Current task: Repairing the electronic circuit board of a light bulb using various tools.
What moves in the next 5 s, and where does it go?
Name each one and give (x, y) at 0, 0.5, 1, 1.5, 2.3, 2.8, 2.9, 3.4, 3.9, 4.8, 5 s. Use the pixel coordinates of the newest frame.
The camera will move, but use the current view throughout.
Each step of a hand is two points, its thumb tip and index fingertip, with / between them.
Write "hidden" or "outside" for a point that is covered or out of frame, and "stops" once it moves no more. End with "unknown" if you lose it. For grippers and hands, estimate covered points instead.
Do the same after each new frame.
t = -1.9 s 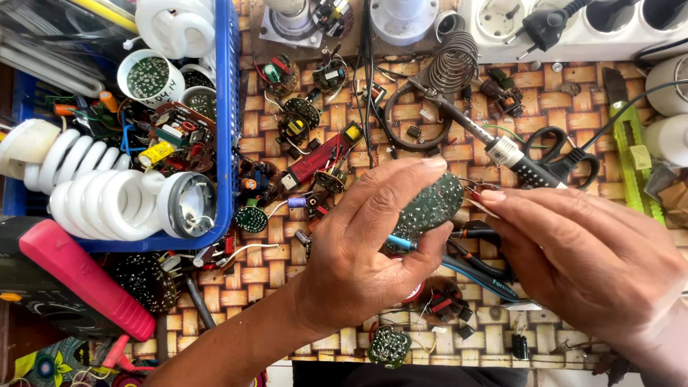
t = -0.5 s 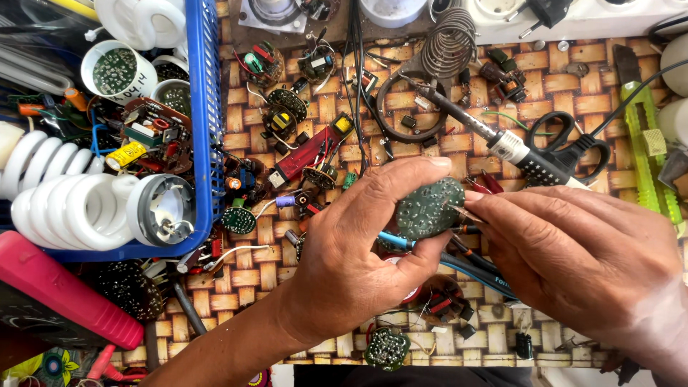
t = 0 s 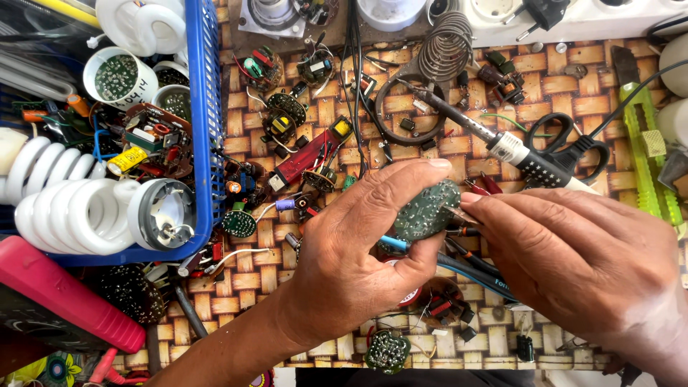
thin metal tweezers: (463, 215) (460, 216) (459, 214) (466, 214) (456, 216) (457, 215) (455, 215) (459, 214) (460, 213) (476, 204) (477, 203)
left hand: (429, 215)/(439, 174) (427, 220)/(440, 172) (426, 219)/(440, 172) (443, 224)/(435, 174) (443, 226)/(432, 181) (444, 228)/(430, 181) (445, 230)/(428, 180) (443, 227)/(429, 183) (444, 231)/(427, 175) (442, 228)/(427, 170) (439, 225)/(420, 167)
right hand: (485, 230)/(469, 200) (482, 237)/(468, 206) (484, 240)/(465, 206) (482, 223)/(471, 200) (472, 230)/(466, 204) (470, 231)/(469, 203) (477, 235)/(469, 203) (478, 235)/(469, 204) (476, 230)/(465, 203) (488, 214)/(482, 197) (491, 214)/(480, 197)

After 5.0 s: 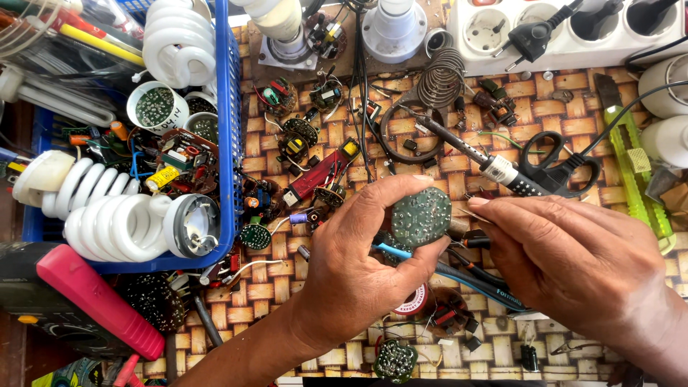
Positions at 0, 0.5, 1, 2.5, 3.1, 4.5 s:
round green circuit board: (420, 218) (424, 220) (425, 220) (428, 224) (428, 225) (426, 233)
thin metal tweezers: (474, 215) (463, 220) (454, 222) (457, 227) stops
left hand: (440, 235)/(421, 182) (446, 242)/(425, 186) (443, 238)/(428, 190) (443, 244)/(428, 189) (445, 244)/(430, 192) (458, 253)/(420, 208)
right hand: (487, 225)/(477, 209) (478, 230)/(468, 207) (474, 240)/(461, 210) (476, 242)/(462, 214) (477, 242)/(462, 216) (471, 250)/(463, 222)

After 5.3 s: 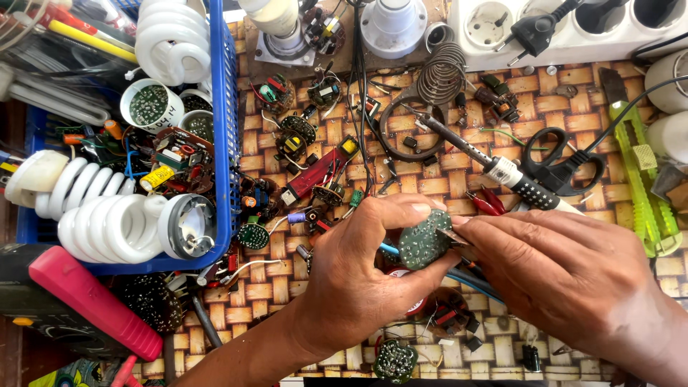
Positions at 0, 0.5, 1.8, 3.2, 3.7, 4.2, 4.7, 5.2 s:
round green circuit board: (425, 239) (423, 238) (401, 261) (405, 262) (406, 265) stops
thin metal tweezers: (455, 236) (454, 234) (432, 250) (431, 257) (431, 256) (446, 254) (439, 254) (433, 257)
left hand: (461, 261)/(419, 216) (458, 258)/(416, 213) (429, 273)/(394, 233) (440, 284)/(404, 232) (440, 287)/(401, 232) (446, 287)/(403, 239) (444, 287)/(395, 245) (444, 287)/(397, 244)
right hand: (482, 258)/(463, 226) (478, 253)/(461, 221) (449, 261)/(437, 242) (451, 265)/(437, 243) (451, 268)/(444, 245) (452, 254)/(448, 240) (445, 258)/(443, 243) (442, 260)/(444, 246)

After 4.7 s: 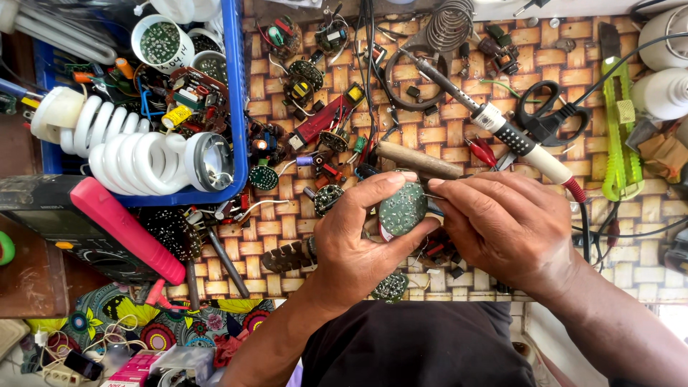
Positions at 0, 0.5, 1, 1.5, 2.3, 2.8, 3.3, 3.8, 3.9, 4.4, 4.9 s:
left hand: (436, 225)/(396, 187) (436, 225)/(398, 186) (433, 224)/(399, 180) (430, 226)/(409, 174) (426, 222)/(410, 168) (425, 223)/(414, 170) (425, 225)/(415, 172) (422, 222)/(411, 170) (422, 222)/(413, 171) (424, 224)/(410, 171) (425, 219)/(412, 166)
right hand: (439, 199)/(438, 186) (436, 201)/(439, 189) (449, 206)/(435, 189) (446, 208)/(437, 193) (451, 207)/(434, 196) (450, 205)/(436, 195) (445, 206)/(437, 196) (444, 204)/(436, 200) (445, 205)/(433, 202) (436, 199)/(437, 196) (435, 198)/(436, 195)

